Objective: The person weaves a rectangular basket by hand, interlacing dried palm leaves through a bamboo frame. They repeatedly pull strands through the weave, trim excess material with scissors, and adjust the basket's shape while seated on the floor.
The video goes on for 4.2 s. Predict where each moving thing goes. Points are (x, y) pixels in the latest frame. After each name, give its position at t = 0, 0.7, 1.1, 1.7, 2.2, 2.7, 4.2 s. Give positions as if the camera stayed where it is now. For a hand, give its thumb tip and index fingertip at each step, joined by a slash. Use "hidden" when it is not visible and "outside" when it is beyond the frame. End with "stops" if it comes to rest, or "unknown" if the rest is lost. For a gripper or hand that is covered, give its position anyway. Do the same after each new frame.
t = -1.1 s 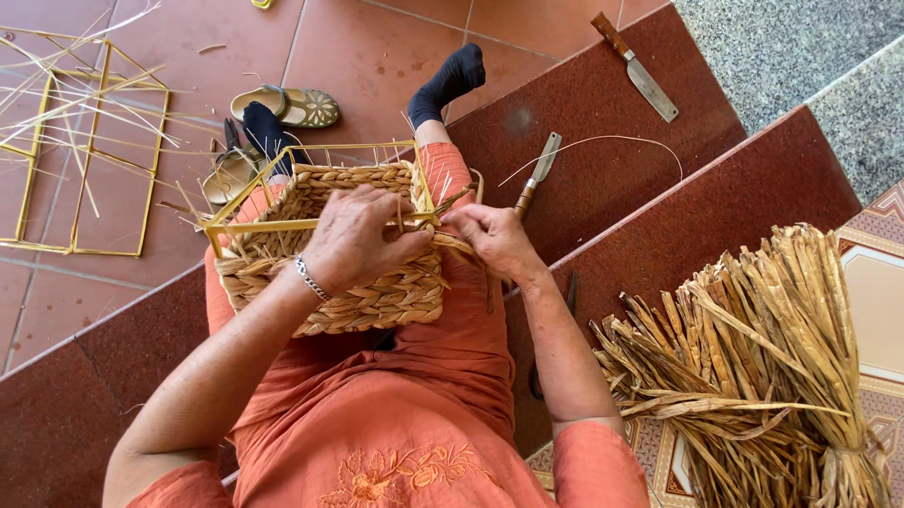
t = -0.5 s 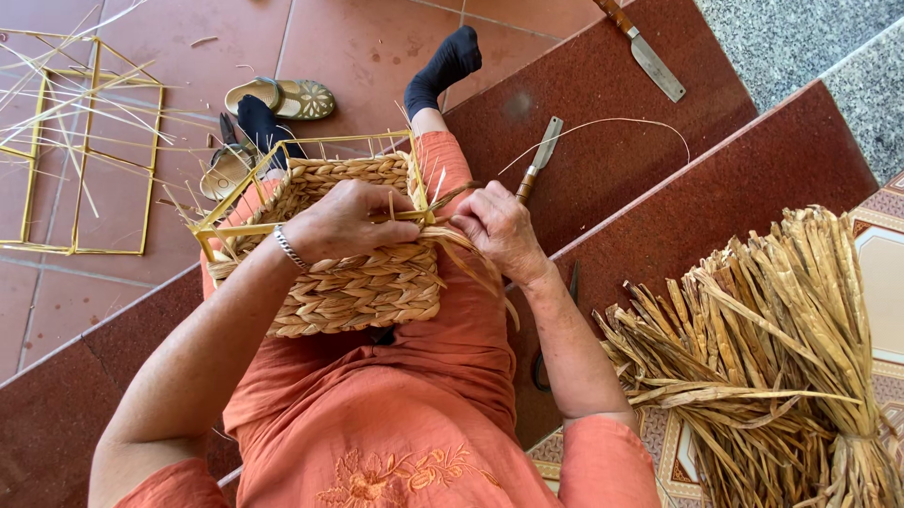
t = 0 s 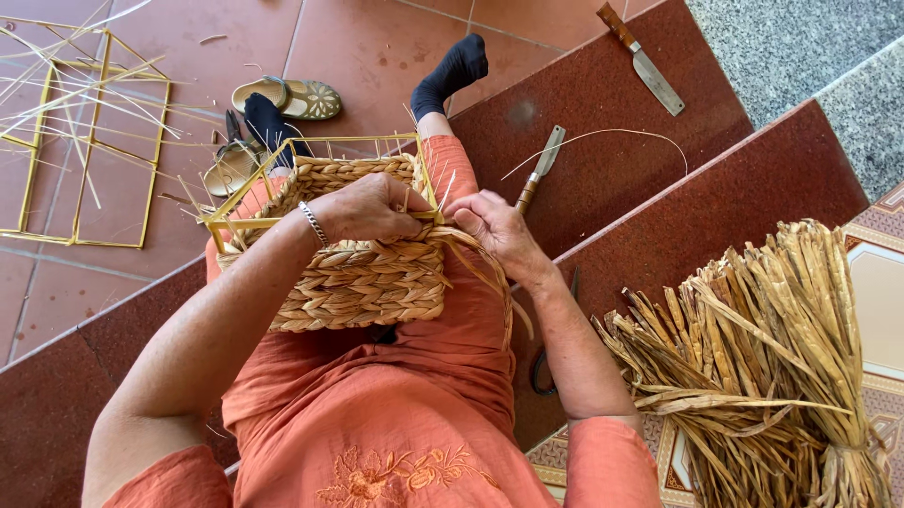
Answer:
woven rectangular basket with yellow frame: (336, 243) (335, 240) (336, 234) (334, 220) (333, 219) (334, 214) (327, 214)
black scissors: (552, 343) (552, 343) (552, 343) (552, 343) (552, 343) (552, 343) (477, 256)
left hand: (418, 231)/(432, 221) (353, 217)/(346, 193) (405, 234)/(377, 202) (424, 205)/(376, 172) (385, 275)/(386, 256) (446, 263)/(451, 235) (432, 279)/(435, 264)
right hand: (461, 215)/(452, 208) (453, 234)/(453, 223) (449, 223)/(460, 210) (426, 197)/(450, 179) (568, 274)/(575, 272) (563, 372)/(586, 355) (489, 282)/(498, 234)

